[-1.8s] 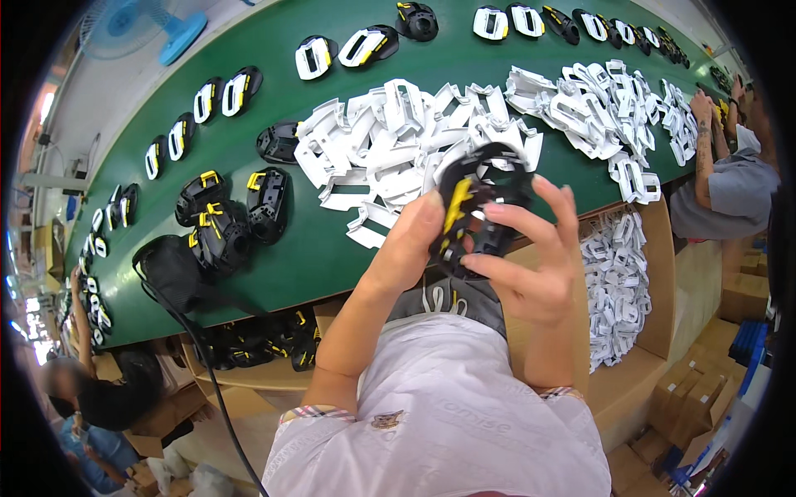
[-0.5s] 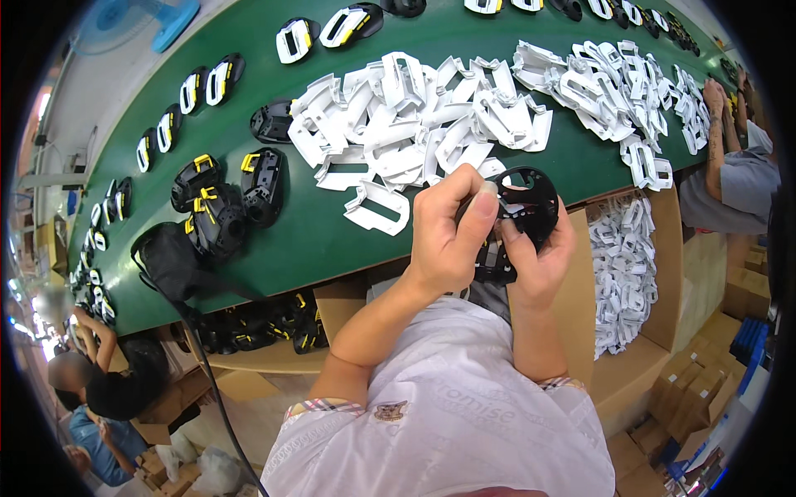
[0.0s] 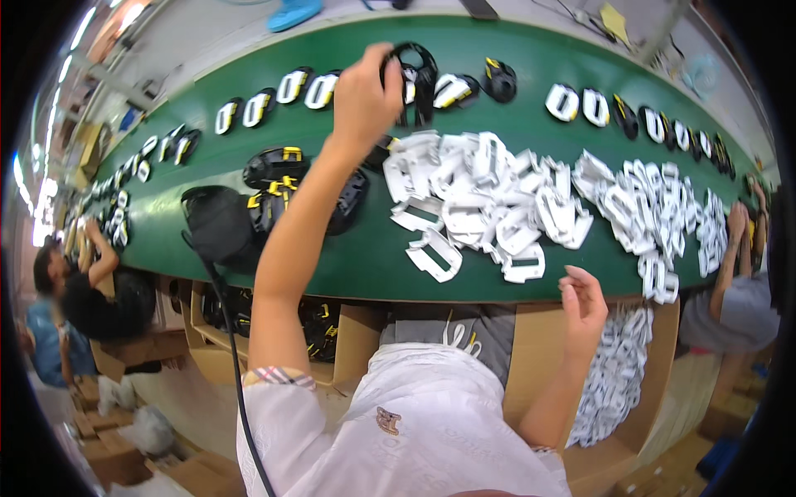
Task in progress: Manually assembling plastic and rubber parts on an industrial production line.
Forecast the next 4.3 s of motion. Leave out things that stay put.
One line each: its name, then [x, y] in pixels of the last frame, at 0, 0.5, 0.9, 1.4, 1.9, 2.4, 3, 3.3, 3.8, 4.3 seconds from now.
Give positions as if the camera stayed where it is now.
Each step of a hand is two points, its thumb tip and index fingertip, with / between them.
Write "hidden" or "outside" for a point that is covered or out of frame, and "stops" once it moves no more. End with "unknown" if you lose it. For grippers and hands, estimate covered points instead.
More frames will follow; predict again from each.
black mouse shell with white cover: [413, 82] [361, 98] [326, 100] stops
white slotted plastic cover: hidden [592, 238] [591, 220] [563, 245] [526, 277] [524, 273] [523, 315] [519, 320] [536, 316] [539, 318]
left hand: [398, 63]/[395, 52] [378, 115]/[377, 84] [502, 203]/[500, 178] [569, 259]/[561, 209] [529, 274]/[524, 275] [514, 258]/[521, 252] [532, 295]/[525, 302] [531, 289]/[528, 299] [540, 294]/[535, 300] [546, 293]/[540, 301]
right hand: [563, 292]/[567, 272] [588, 240]/[606, 221] [584, 223]/[602, 203] [579, 243]/[597, 230] [540, 276]/[542, 264] [508, 303]/[522, 285] [538, 294]/[531, 306] [545, 303]/[537, 321] [559, 301]/[543, 313] [556, 306]/[548, 315]

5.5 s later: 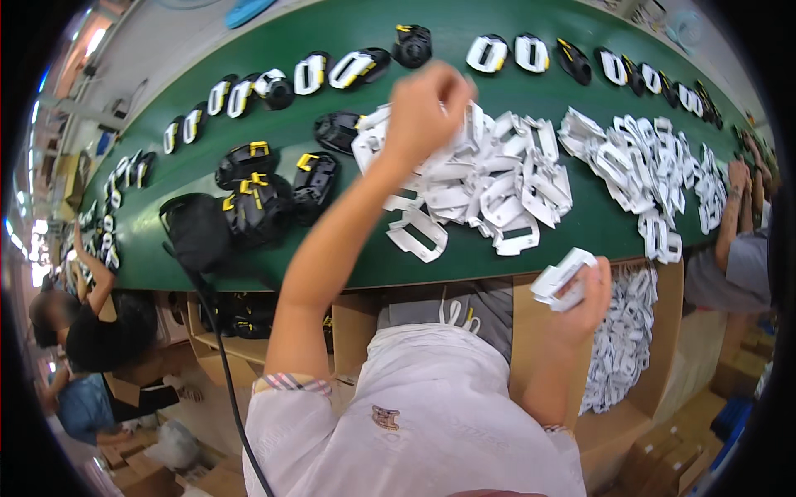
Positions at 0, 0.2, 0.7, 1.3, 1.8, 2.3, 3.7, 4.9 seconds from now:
black and yellow mouse shell: [412, 45] [404, 47] [442, 32] [511, 232] [531, 245] [529, 237] [540, 254] [400, 62]
white slotted plastic cover: [563, 278] [558, 289] [578, 293] [531, 249] [543, 259] [545, 215] [548, 234] [384, 51]
left hand: [472, 88]/[463, 87] [409, 28]/[368, 29] [468, 35]/[431, 19] [523, 224]/[527, 218] [532, 259]/[534, 219] [514, 215]/[516, 218] [495, 231]/[508, 218] [375, 104]/[370, 97]
right hand: [591, 267]/[582, 264] [596, 269]/[583, 270] [603, 271]/[593, 273] [545, 253]/[567, 208] [547, 267]/[552, 240] [547, 283]/[573, 229] [517, 259]/[530, 233] [536, 268]/[540, 242]

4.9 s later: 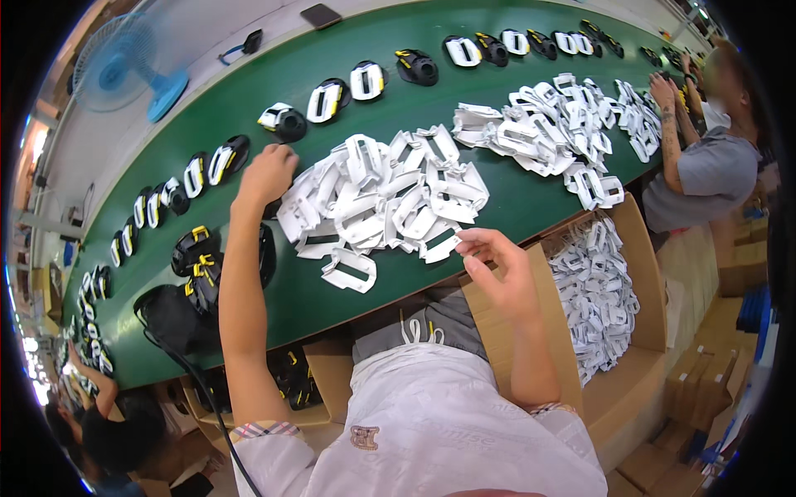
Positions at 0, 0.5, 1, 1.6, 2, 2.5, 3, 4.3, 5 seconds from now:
white slotted plastic cover: [520, 137] [519, 136] [457, 238] [448, 295] [442, 307] [454, 284] [450, 278] [447, 283] [492, 268]
left hand: [295, 160]/[290, 155] [382, 265]/[380, 246] [416, 250]/[412, 224] [444, 260]/[437, 284] [435, 268]/[429, 297] [458, 265]/[460, 283] [449, 259]/[452, 277] [446, 260]/[448, 284] [413, 144]/[401, 136]
right hand: [472, 263]/[468, 238] [519, 140]/[528, 110] [475, 233]/[466, 235] [453, 267]/[450, 288] [448, 283]/[453, 299] [485, 266]/[476, 290] [478, 261]/[471, 273] [465, 266]/[461, 278] [518, 250]/[510, 253]

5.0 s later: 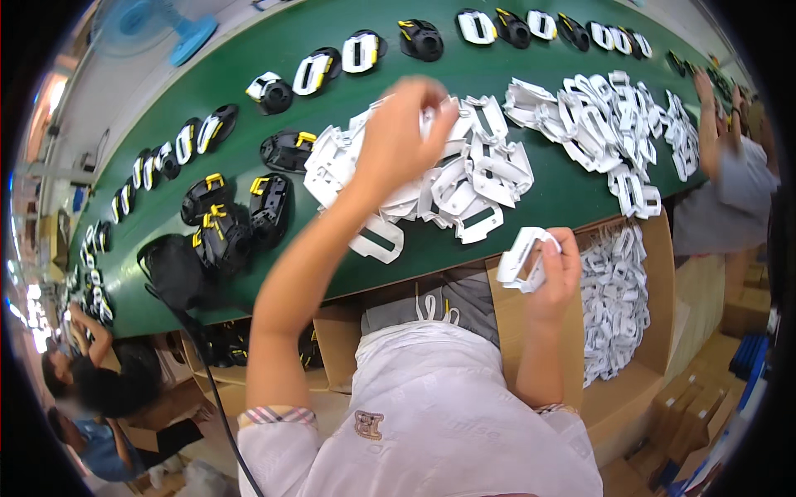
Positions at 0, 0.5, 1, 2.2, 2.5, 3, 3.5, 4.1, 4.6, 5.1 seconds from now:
black and yellow mouse shell: [420, 40] [411, 34] [488, 149] [475, 240] [475, 223] [486, 244] [495, 259] [505, 257] [495, 254] [493, 272]
white slotted plastic cover: [527, 258] [526, 304] [548, 241] [491, 242] [481, 190] [489, 222] [497, 243] [506, 242] [500, 238] [496, 257]
left hand: [456, 111]/[442, 102] [431, 34]/[387, 19] [517, 167]/[490, 110] [488, 261]/[480, 229] [442, 214]/[474, 211] [478, 232]/[475, 238] [480, 254]/[479, 254] [482, 262]/[469, 226] [476, 254]/[461, 219] [473, 277]/[458, 242]
right hand: [551, 242]/[542, 244] [552, 269]/[548, 264] [582, 243]/[586, 222] [510, 265]/[515, 237] [500, 281]/[490, 275] [495, 266]/[505, 229] [499, 271]/[519, 243] [501, 273]/[521, 245] [491, 271]/[511, 243] [493, 281]/[513, 259]

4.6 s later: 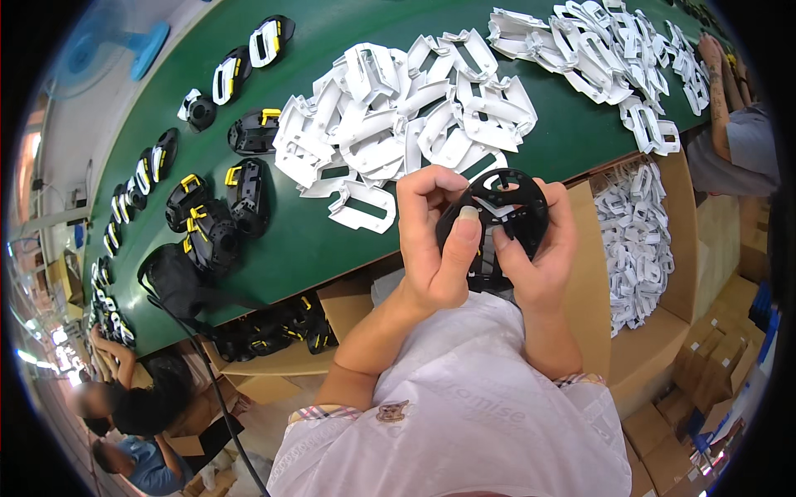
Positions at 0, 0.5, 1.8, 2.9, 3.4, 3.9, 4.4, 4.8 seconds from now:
black and yellow mouse shell: [495, 229] [494, 254] [315, 24] [288, 36] stops
white slotted plastic cover: [498, 211] [494, 239] [305, 8] [281, 20] stops
white slotted plastic cover: [500, 122] [500, 122] [500, 122] [501, 207] [501, 247] [508, 229] [508, 231] [522, 231]
left hand: [475, 220]/[454, 178] [475, 247]/[452, 207] [330, 32]/[316, 24] [485, 205]/[497, 186] [502, 208]/[493, 226] [499, 200]/[501, 215] [505, 207]/[506, 218] [513, 204]/[516, 222]
right hand: [499, 233]/[518, 199] [501, 246]/[523, 218] [542, 149]/[550, 123] [528, 193]/[526, 180] [506, 217]/[504, 226] [541, 204]/[522, 223] [536, 205]/[521, 225] [550, 213]/[536, 231]

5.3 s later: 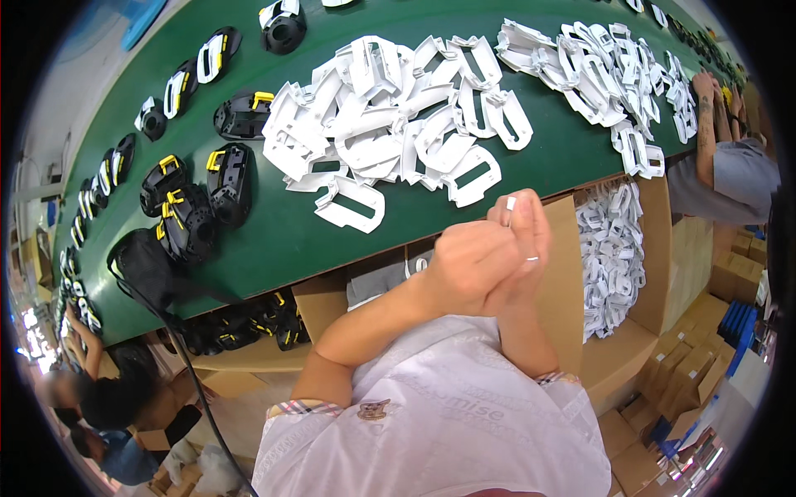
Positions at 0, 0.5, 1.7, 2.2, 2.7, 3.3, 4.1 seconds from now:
black and yellow mouse shell: outside outside outside outside outside [513, 69] [469, 197]
white slotted plastic cover: [515, 227] [512, 243] [536, 245] [523, 227] [555, 244] [559, 207] [509, 194]
left hand: [510, 241]/[507, 245] [505, 215]/[502, 228] [528, 231]/[528, 234] [507, 185]/[497, 180] outside [534, 79]/[489, 32] [459, 157]/[482, 169]
right hand: [527, 214]/[511, 231] [540, 219]/[521, 240] [562, 226]/[537, 242] [547, 207]/[534, 210] [573, 242]/[574, 226] [585, 214]/[585, 185] [528, 198]/[541, 156]

